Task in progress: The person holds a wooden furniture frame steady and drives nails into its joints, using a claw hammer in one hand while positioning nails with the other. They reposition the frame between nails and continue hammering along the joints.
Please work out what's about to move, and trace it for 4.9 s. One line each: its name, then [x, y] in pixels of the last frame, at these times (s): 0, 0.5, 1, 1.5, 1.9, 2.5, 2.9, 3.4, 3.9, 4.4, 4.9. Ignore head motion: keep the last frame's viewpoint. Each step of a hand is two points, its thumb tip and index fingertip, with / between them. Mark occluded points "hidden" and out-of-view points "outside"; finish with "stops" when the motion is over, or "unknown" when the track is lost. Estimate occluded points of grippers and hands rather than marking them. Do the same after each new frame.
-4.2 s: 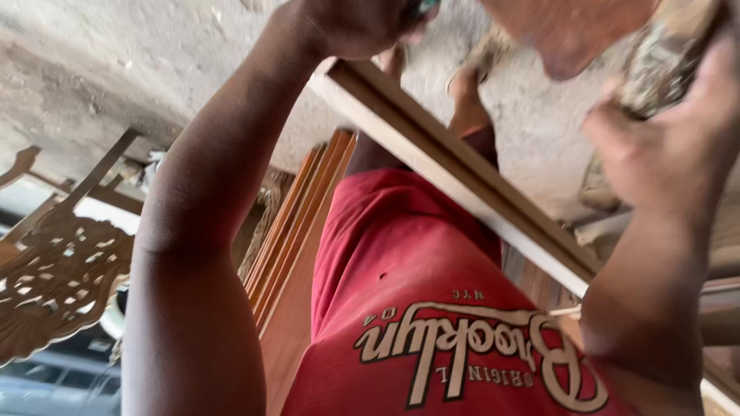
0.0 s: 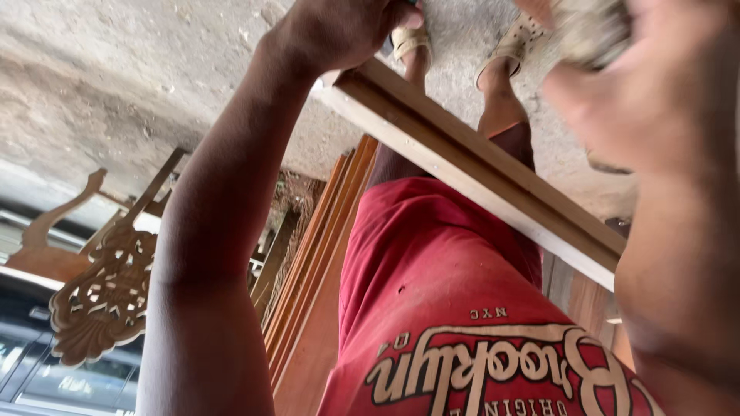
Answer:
claw hammer with wooden handle: [592, 29] [617, 77] [550, 72] [598, 210] [504, 245] [495, 273] [445, 255] [350, 204] [400, 251] [412, 212] [416, 207]
green-handled chisel: hidden hidden [426, 10] [353, 89] [365, 98] [354, 89] [333, 132] [327, 82] [457, 48] [459, 60] [431, 71]
right hand: [580, 86]/[592, 29] [585, 97]/[585, 55] [577, 110]/[596, 42] [571, 238]/[607, 194] [491, 274]/[518, 234] [477, 285]/[504, 262] [418, 266]/[450, 244] [326, 230]/[366, 200] [376, 250]/[400, 238] [384, 226]/[423, 208] [390, 214]/[430, 197]

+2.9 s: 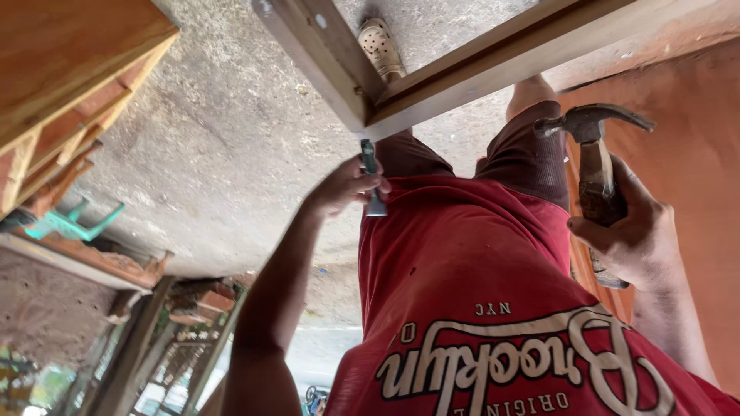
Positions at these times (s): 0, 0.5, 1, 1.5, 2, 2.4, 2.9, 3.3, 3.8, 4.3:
claw hammer with wooden handle: [597, 179] [426, 217] [518, 222] [453, 177] [439, 170] [472, 165] [507, 155] [468, 136] [461, 143] [450, 145]
green-handled chisel: [372, 177] [294, 161] [324, 47] [369, 36] [376, 65] [381, 82] [375, 81] [374, 86] [377, 81] [372, 95]
left hand: [372, 189]/[372, 184] [316, 170]/[311, 160] [332, 71]/[330, 57] [371, 63]/[382, 27] [372, 89]/[371, 66] [373, 98]/[373, 83] [371, 97]/[369, 86] [370, 99]/[370, 85] [370, 95]/[371, 83] [366, 106]/[368, 91]
right hand: [566, 222]/[589, 160] [423, 255]/[441, 201] [477, 241]/[504, 208] [434, 213]/[463, 161] [411, 200]/[448, 148] [425, 183]/[476, 150] [441, 169]/[489, 125] [436, 163]/[485, 116] [431, 173]/[477, 126] [421, 174]/[469, 128]

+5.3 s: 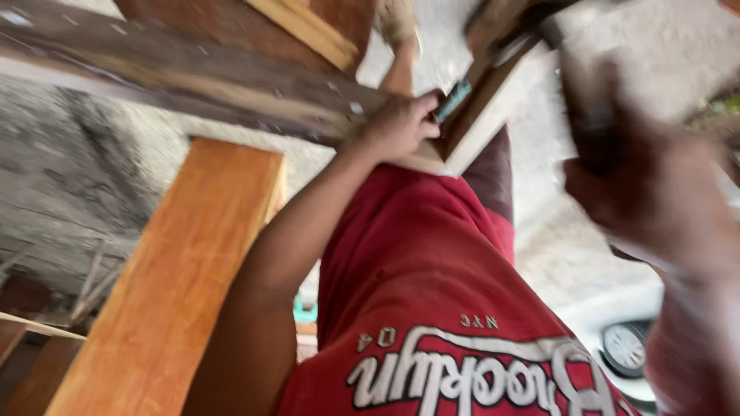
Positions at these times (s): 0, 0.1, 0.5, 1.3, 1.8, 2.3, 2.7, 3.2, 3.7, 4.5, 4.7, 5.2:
claw hammer with wooden handle: [587, 104] [712, 117] [714, 147] [577, 157] [609, 149] [633, 143] [650, 142] [529, 167] [550, 148] [617, 140] [649, 154] [529, 165]
green-handled chisel: [450, 103] [446, 105] [350, 64] [425, 97] [439, 117] [442, 115] [427, 102] [441, 121] [433, 111] [439, 116] [439, 122] [442, 126]
left hand: [432, 133]/[431, 114] [431, 129]/[429, 110] [374, 79]/[373, 76] [430, 122]/[422, 111] [435, 130]/[431, 114] [433, 130]/[435, 114] [432, 123]/[418, 123] [437, 134]/[443, 113] [426, 126]/[426, 110] [434, 137]/[432, 118] [437, 138]/[435, 122] [428, 135]/[437, 118]
right hand: [574, 178]/[614, 95] [588, 194]/[657, 109] [616, 187]/[646, 156] [551, 217]/[606, 126] [550, 186]/[646, 118] [562, 191]/[625, 116] [589, 194]/[669, 121] [535, 215]/[581, 142] [565, 200]/[593, 117] [591, 188]/[637, 123] [584, 183]/[661, 113] [533, 210]/[553, 183]

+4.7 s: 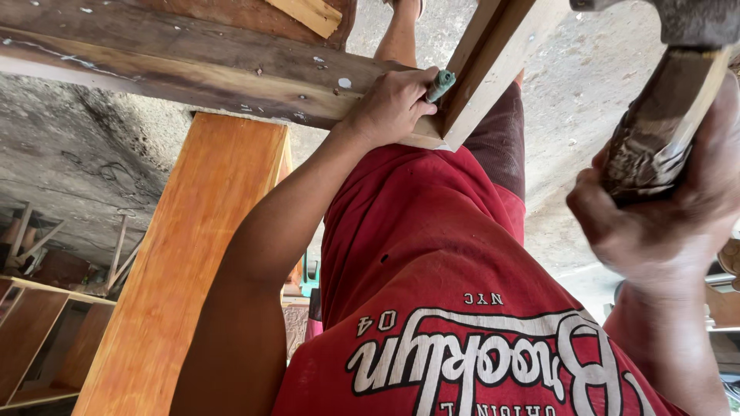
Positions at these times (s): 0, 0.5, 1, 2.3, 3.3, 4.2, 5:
claw hammer with wooden handle: [661, 121] [533, 133] [684, 111] [620, 105] [672, 53] outside outside
green-handled chisel: [438, 88] [442, 91] [316, 64] [647, 182] outside outside outside
left hand: [438, 106]/[434, 88] [428, 101]/[437, 83] [338, 92]/[341, 92] [438, 200]/[434, 190] outside [441, 180]/[458, 174] [390, 50]/[386, 38]
right hand: [588, 155]/[678, 74] [537, 181]/[558, 153] [628, 172]/[677, 134] [575, 154]/[588, 111] [663, 132]/[670, 87] outside outside

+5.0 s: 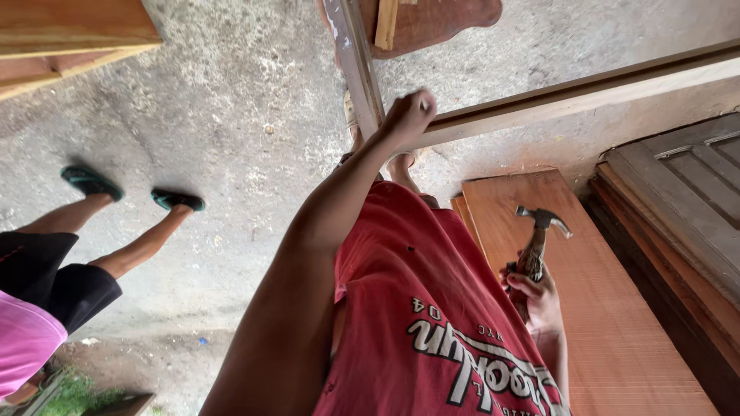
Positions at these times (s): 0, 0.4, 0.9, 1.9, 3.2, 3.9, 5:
claw hammer with wooden handle: [532, 254] [558, 211] [529, 174] [447, 245] [402, 236] [413, 218] [439, 187]
green-handled chisel: [511, 277] [530, 227] [487, 200] [291, 105] [382, 108] [398, 140] [394, 142]
left hand: [438, 101]/[434, 96] [450, 180]/[445, 181] [476, 231]/[480, 217] [312, 133]/[304, 122] [371, 104]/[380, 91] [386, 142]/[391, 132] [379, 144]/[394, 138]
right hand: [517, 278]/[523, 254] [533, 231]/[539, 193] [515, 208]/[513, 155] [422, 236]/[441, 225] [386, 233]/[399, 238] [384, 212]/[404, 216] [418, 203]/[442, 189]

